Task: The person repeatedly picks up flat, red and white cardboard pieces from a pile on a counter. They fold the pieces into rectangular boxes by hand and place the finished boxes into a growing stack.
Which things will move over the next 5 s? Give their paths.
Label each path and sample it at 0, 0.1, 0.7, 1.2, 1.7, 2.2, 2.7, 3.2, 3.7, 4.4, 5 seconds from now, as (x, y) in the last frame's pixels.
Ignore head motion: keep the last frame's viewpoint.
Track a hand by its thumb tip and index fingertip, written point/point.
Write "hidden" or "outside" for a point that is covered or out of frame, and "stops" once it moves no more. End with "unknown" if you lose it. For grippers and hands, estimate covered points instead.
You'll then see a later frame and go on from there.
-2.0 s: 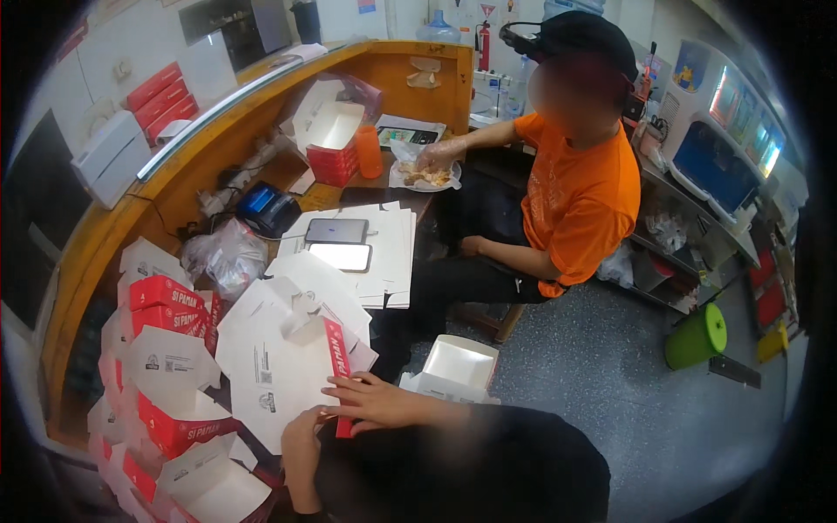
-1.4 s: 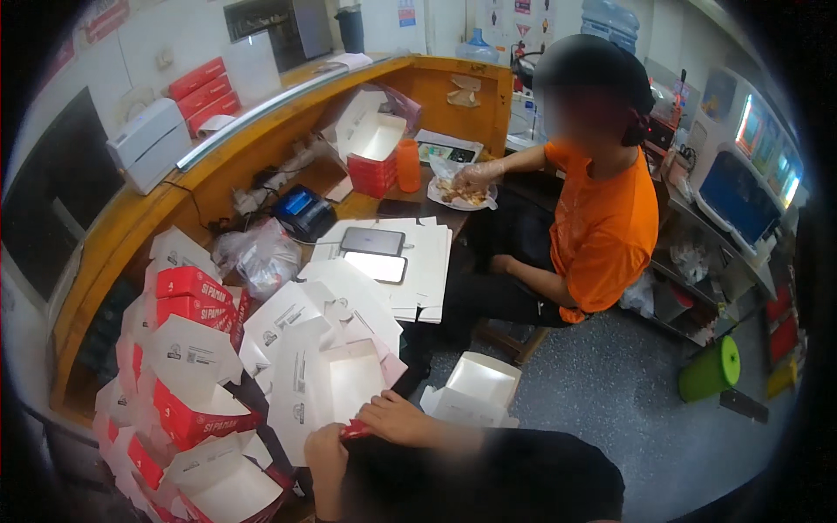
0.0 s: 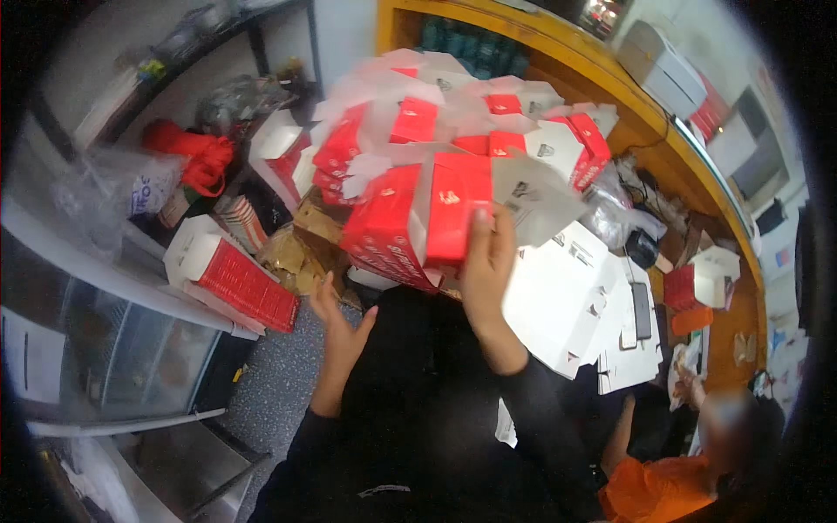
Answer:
red and white cardboard box: (473, 209) (456, 211) (452, 227) (435, 213) stops
red and white cardboard box: (556, 294) (556, 294) (556, 294) (548, 287) (546, 290) (593, 276) (608, 331) (632, 289) (610, 311) (601, 326) (567, 325)
left hand: (373, 310)/(328, 276) (386, 296)/(337, 264) (405, 299)/(368, 276) (456, 373)/(461, 348) (464, 370)/(472, 350) (513, 369)/(517, 363) (588, 332)/(593, 326) (623, 361)/(626, 360) (605, 348)/(608, 354) (553, 355)/(552, 351) (521, 342)/(515, 340)
right hand: (486, 216)/(477, 203) (456, 202)/(458, 189) (445, 293)/(460, 264) (522, 356)/(526, 336) (530, 363)/(531, 347) (611, 342)/(612, 339) (551, 399)/(608, 379) (582, 428)/(604, 403) (578, 393)/(604, 378) (580, 378)/(605, 365) (552, 351)/(566, 341)

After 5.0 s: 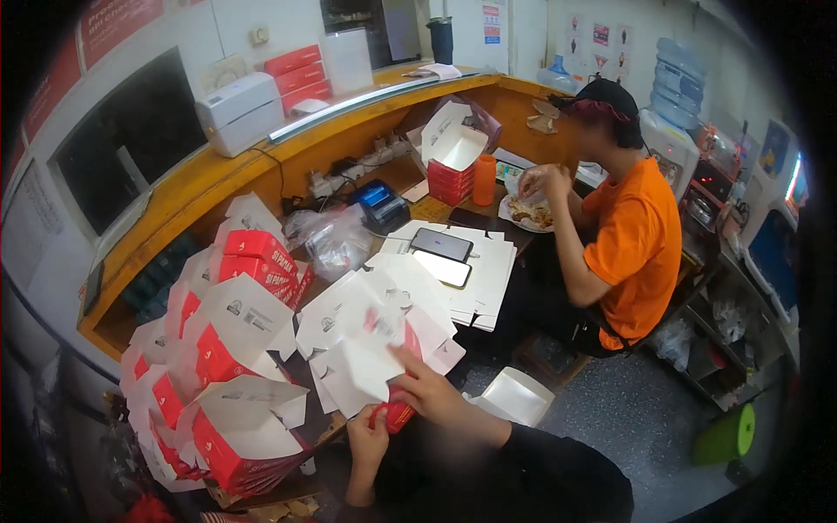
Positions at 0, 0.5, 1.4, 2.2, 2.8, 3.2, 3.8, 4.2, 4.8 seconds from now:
red and white cardboard box: (386, 366) (374, 388) (370, 357) (361, 371) (366, 346) (390, 367) (432, 345) (486, 315) (366, 302)
left hand: (385, 410)/(384, 411) (374, 405)/(376, 411) (351, 393)/(336, 380) (343, 380)/(333, 358) (380, 411)/(395, 399) (377, 418)/(383, 410) (425, 431)/(431, 426) (399, 418)/(391, 389) (408, 415)/(396, 390)
right hand: (397, 397)/(393, 381) (398, 440)/(386, 388) (408, 417)/(403, 391) (420, 428)/(404, 409) (431, 424)/(425, 384) (407, 416)/(404, 399) (434, 388)/(442, 377) (498, 349)/(500, 327) (364, 342)/(355, 319)

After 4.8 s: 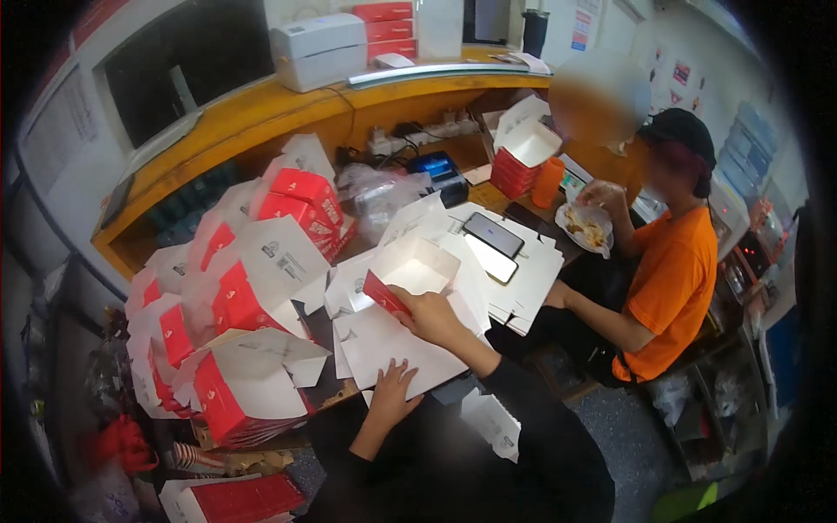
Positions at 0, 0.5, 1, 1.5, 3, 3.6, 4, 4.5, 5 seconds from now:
red and white cardboard box: (412, 275) (444, 275) (447, 276) (451, 277) (454, 277) (409, 202) (382, 213) (383, 206) (385, 205)
clear plastic bag with contents: (382, 199) (385, 202) (377, 192) (378, 186) (385, 150) stops
left hand: (418, 397)/(414, 370) (394, 243)/(361, 223) (385, 224)/(357, 199) (382, 219)/(357, 197) (384, 217)/(371, 206) (427, 404)/(421, 375) (423, 392)/(416, 365) (423, 389)/(423, 366) (416, 386)/(419, 365)
right hand: (399, 315)/(396, 288) (416, 329)/(416, 317) (417, 330)/(415, 314) (419, 333)/(418, 316) (430, 349)/(431, 332) (383, 241)/(380, 219) (393, 310)/(386, 287) (401, 233)/(389, 214) (397, 235)/(390, 214)

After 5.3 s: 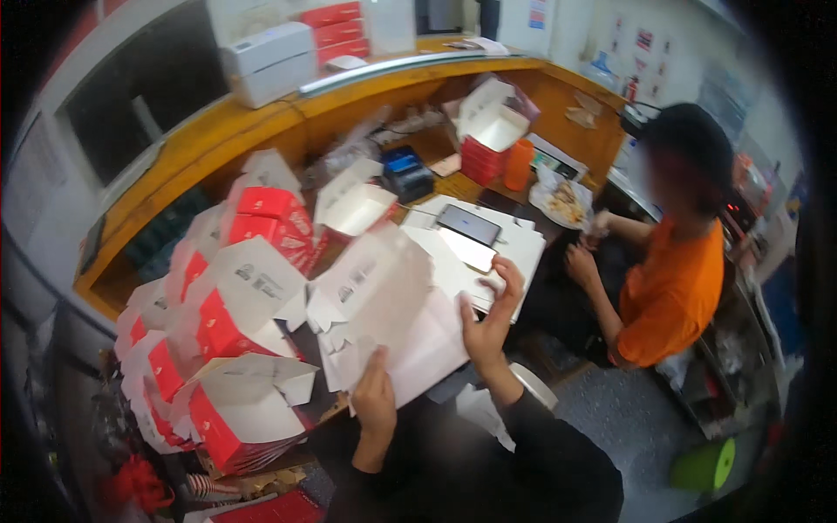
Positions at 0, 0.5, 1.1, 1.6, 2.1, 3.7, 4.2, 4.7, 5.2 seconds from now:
red and white cardboard box: (373, 301) (420, 364) (435, 360) (412, 327) (421, 347) (422, 387) (459, 360) (413, 360) (419, 395)
left hand: (386, 375)/(385, 353) (345, 390)/(364, 348) (396, 359)/(406, 343) (408, 358)/(419, 349) (389, 411)/(391, 408) (383, 385)/(395, 375) (426, 442)/(412, 402) (360, 397)/(338, 371) (367, 380)/(355, 343)
right hand: (445, 300)/(480, 260) (437, 413)/(400, 412) (444, 428)/(448, 390) (423, 397)/(432, 373) (429, 404)/(436, 375) (413, 423)/(416, 385) (501, 329)/(480, 325) (422, 427)/(407, 413) (456, 467)/(449, 429)

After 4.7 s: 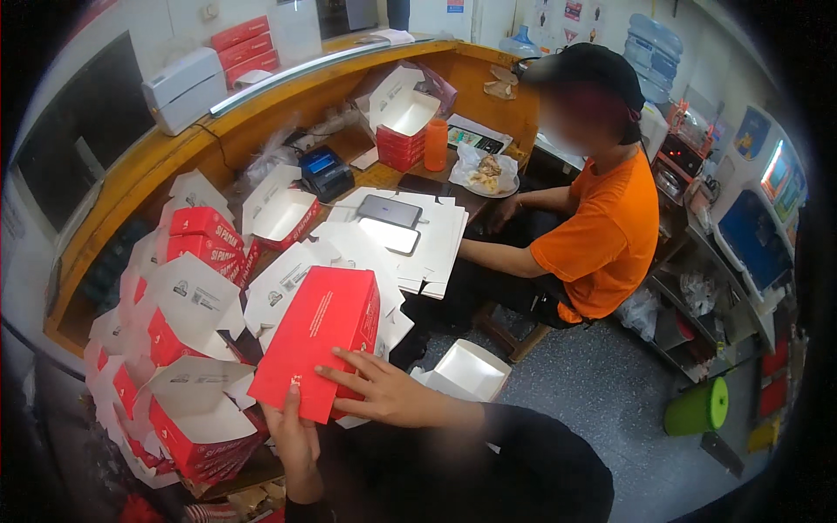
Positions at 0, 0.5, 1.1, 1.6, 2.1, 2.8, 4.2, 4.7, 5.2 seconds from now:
red and white cardboard box: (320, 343) (310, 369) (313, 344) (329, 321) (342, 337) (331, 343) (271, 205) stops
red and white cardboard box: (279, 290) (279, 290) (279, 290) (279, 290) (279, 290) (279, 290) (313, 315) (328, 291) (289, 337)
left hand: (288, 388)/(269, 367) (284, 368)/(273, 335) (347, 387)/(344, 367) (325, 383)/(339, 369) (340, 385)/(339, 369) (376, 400)/(313, 354) (352, 372)/(353, 357) (370, 375)/(364, 349) (305, 346)/(309, 325)
right hand: (356, 411)/(335, 398) (380, 445)/(357, 404) (360, 388)/(361, 360) (360, 398)/(352, 368) (364, 390)/(365, 377) (347, 396)/(347, 378) (277, 244)/(275, 232) (370, 323)/(377, 279) (386, 412)/(369, 389)

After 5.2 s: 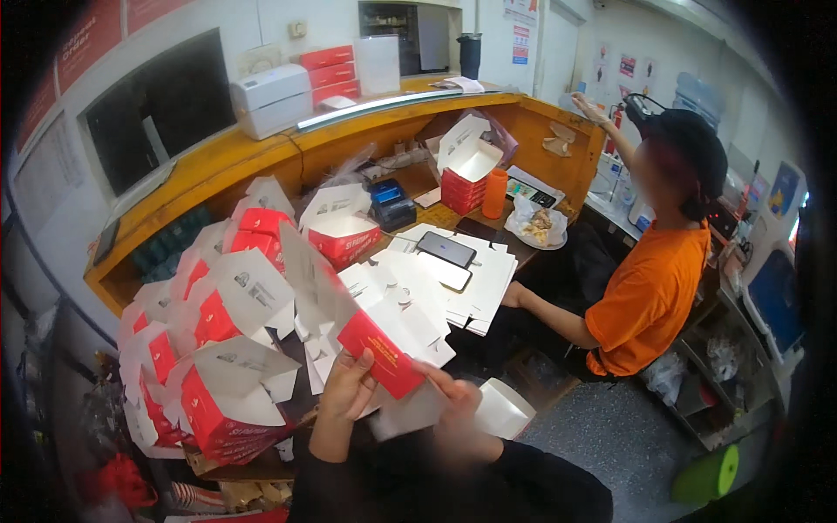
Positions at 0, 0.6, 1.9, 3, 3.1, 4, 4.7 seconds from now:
red and white cardboard box: (360, 333) (369, 332) (370, 362) (364, 338) (363, 345) (369, 361) (379, 349)
left hand: (363, 350)/(369, 332) (378, 365)/(391, 361) (369, 395)/(369, 394) (350, 393)/(337, 377) (344, 386)/(330, 368) (374, 388)/(378, 380) (378, 400)/(378, 396)
right hand: (428, 416)/(418, 393) (400, 395)/(407, 366) (385, 396)/(381, 385) (403, 424)/(402, 402) (395, 427)/(392, 408) (406, 406)/(403, 384) (406, 396)/(408, 381)

